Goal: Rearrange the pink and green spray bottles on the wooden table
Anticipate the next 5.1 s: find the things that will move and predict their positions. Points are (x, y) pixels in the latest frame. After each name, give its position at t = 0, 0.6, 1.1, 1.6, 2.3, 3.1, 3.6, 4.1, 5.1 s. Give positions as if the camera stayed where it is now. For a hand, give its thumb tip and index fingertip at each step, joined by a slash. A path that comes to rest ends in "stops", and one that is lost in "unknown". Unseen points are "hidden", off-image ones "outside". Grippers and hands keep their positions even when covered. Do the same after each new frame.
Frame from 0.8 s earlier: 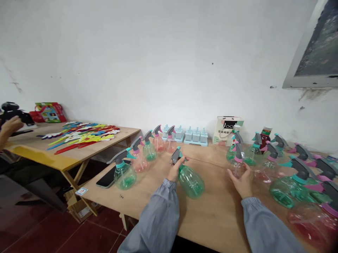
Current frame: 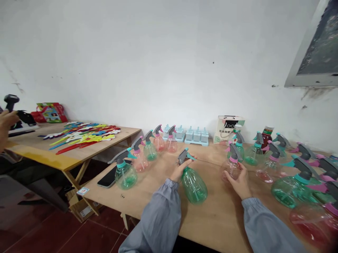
green spray bottle: (193, 183) (168, 171) (168, 170) (164, 152) stops
pink spray bottle: (232, 169) (231, 169) (231, 169) (229, 168) (208, 172) (192, 178) (191, 186) (191, 185) (183, 179)
green spray bottle: (237, 148) (237, 148) (237, 148) (237, 148) (237, 148) (235, 151) (226, 171) stops
left hand: (191, 159)/(190, 155) (175, 158)/(173, 156) (172, 170)/(166, 160) (170, 152)/(161, 149) (208, 174)/(198, 151) (190, 159)/(191, 154) (186, 159)/(191, 161) (186, 158)/(189, 158) (184, 158)/(183, 157)
right hand: (225, 171)/(237, 162) (225, 171)/(237, 162) (225, 171)/(237, 162) (223, 172)/(235, 161) (203, 181)/(210, 166) (227, 153)/(243, 152) (222, 176)/(233, 167) stops

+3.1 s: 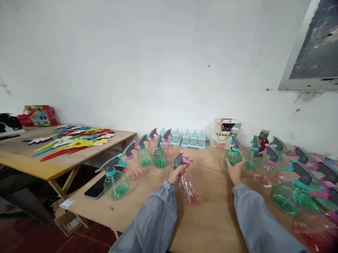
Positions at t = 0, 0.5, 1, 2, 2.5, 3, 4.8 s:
pink spray bottle: (189, 186) (188, 195) (187, 194) (179, 188) (151, 183) (151, 169) (152, 168)
green spray bottle: (233, 156) (224, 178) (225, 177) (224, 177) (223, 178) (224, 177) (194, 192)
pink spray bottle: (316, 228) (316, 228) (316, 228) (316, 228) (316, 228) (316, 228) (233, 182)
left hand: (186, 164)/(188, 159) (182, 165)/(188, 167) (182, 164)/(186, 164) (181, 164)/(179, 163) (156, 167)/(151, 158) (157, 162)/(149, 152) (192, 168)/(194, 158)
right hand: (225, 157)/(242, 156) (221, 182)/(231, 172) (220, 182)/(231, 172) (220, 182)/(230, 172) (220, 182)/(229, 172) (219, 183)/(229, 172) (232, 185)/(239, 175)

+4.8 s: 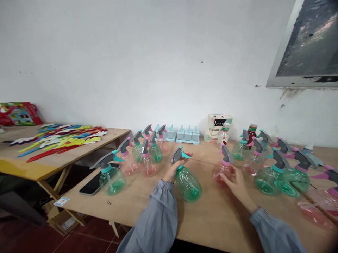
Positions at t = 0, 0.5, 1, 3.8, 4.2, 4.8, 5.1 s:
green spray bottle: (187, 181) (190, 184) (191, 184) (135, 181) stops
pink spray bottle: (223, 172) (217, 163) (217, 163) (194, 175) (193, 177) (194, 179) (195, 180)
green spray bottle: (270, 179) (270, 179) (270, 179) hidden (237, 170) (226, 167) (225, 166)
left hand: (186, 161)/(188, 152) (187, 158)/(187, 158) (186, 157)/(185, 159) (193, 159)/(190, 153) (188, 159)/(191, 150) (189, 155)/(189, 155) (190, 157)/(190, 157)
right hand: (223, 175)/(229, 166) (213, 166)/(221, 158) (214, 167)/(221, 158) unknown

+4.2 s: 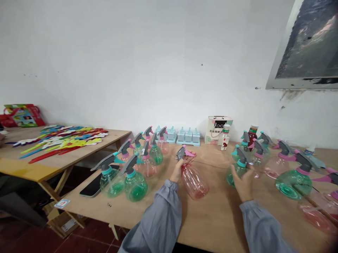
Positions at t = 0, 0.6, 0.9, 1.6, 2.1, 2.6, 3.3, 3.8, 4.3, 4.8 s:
pink spray bottle: (193, 179) (194, 182) (195, 183) (192, 184) (188, 176) (182, 155) (180, 145) stops
green spray bottle: (237, 172) (226, 169) (226, 168) (226, 169) (226, 169) (223, 170) (214, 169) (195, 178) (196, 184) (195, 186)
pink spray bottle: (256, 163) (256, 163) (256, 163) (256, 163) (256, 163) (256, 163) (256, 163) (256, 163) (252, 165) (223, 167)
left hand: (188, 161)/(191, 152) (189, 157)/(189, 157) (190, 159)/(190, 159) (190, 159)/(189, 160) (193, 161)/(189, 153) (186, 159)/(179, 151) (196, 153)/(189, 144) (199, 164)/(192, 154) (196, 168)/(195, 160) (188, 162)/(189, 163)
right hand: (232, 166)/(247, 161) (220, 169)/(233, 160) (219, 169)/(233, 160) (220, 169)/(232, 161) (220, 169)/(232, 161) (218, 170)/(229, 161) (213, 173)/(220, 160) (232, 166)/(245, 159) (241, 163)/(261, 163) (217, 171)/(228, 163)

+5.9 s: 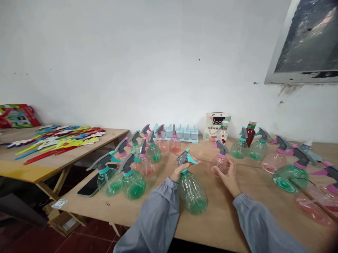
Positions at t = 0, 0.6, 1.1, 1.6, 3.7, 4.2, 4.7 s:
green spray bottle: (192, 190) (174, 166) (174, 165) (172, 151) stops
pink spray bottle: (220, 163) (221, 163) (221, 164) (215, 166) (193, 183) (195, 178) (191, 177)
green spray bottle: (240, 147) (240, 147) (240, 147) (240, 147) (223, 167) stops
left hand: (189, 163)/(193, 162) (179, 153)/(177, 156) (174, 157)/(172, 153) (174, 146)/(167, 143) (190, 161)/(191, 160) (187, 158)/(187, 159) (189, 159)/(186, 157)
right hand: (215, 167)/(226, 159) (215, 167)/(226, 159) (216, 167)/(225, 159) (210, 172)/(218, 162) (220, 169)/(229, 160) stops

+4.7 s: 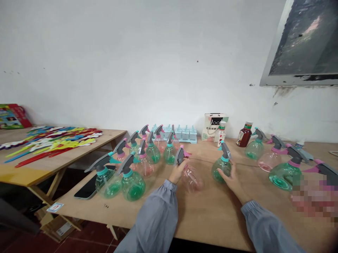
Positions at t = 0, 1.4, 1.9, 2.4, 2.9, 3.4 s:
pink spray bottle: (191, 176) (171, 165) stops
green spray bottle: (222, 167) (209, 186) (198, 182) (200, 187) (196, 189) (195, 195)
pink spray bottle: (314, 195) (314, 195) (314, 195) (244, 187) (222, 166) (223, 167)
left hand: (189, 159)/(186, 157) (217, 177)/(208, 159) (200, 169)/(196, 154) (195, 163)/(196, 159) (192, 160)/(194, 165) (191, 160)/(195, 166)
right hand: (219, 168)/(226, 159) (205, 190)/(209, 177) unknown

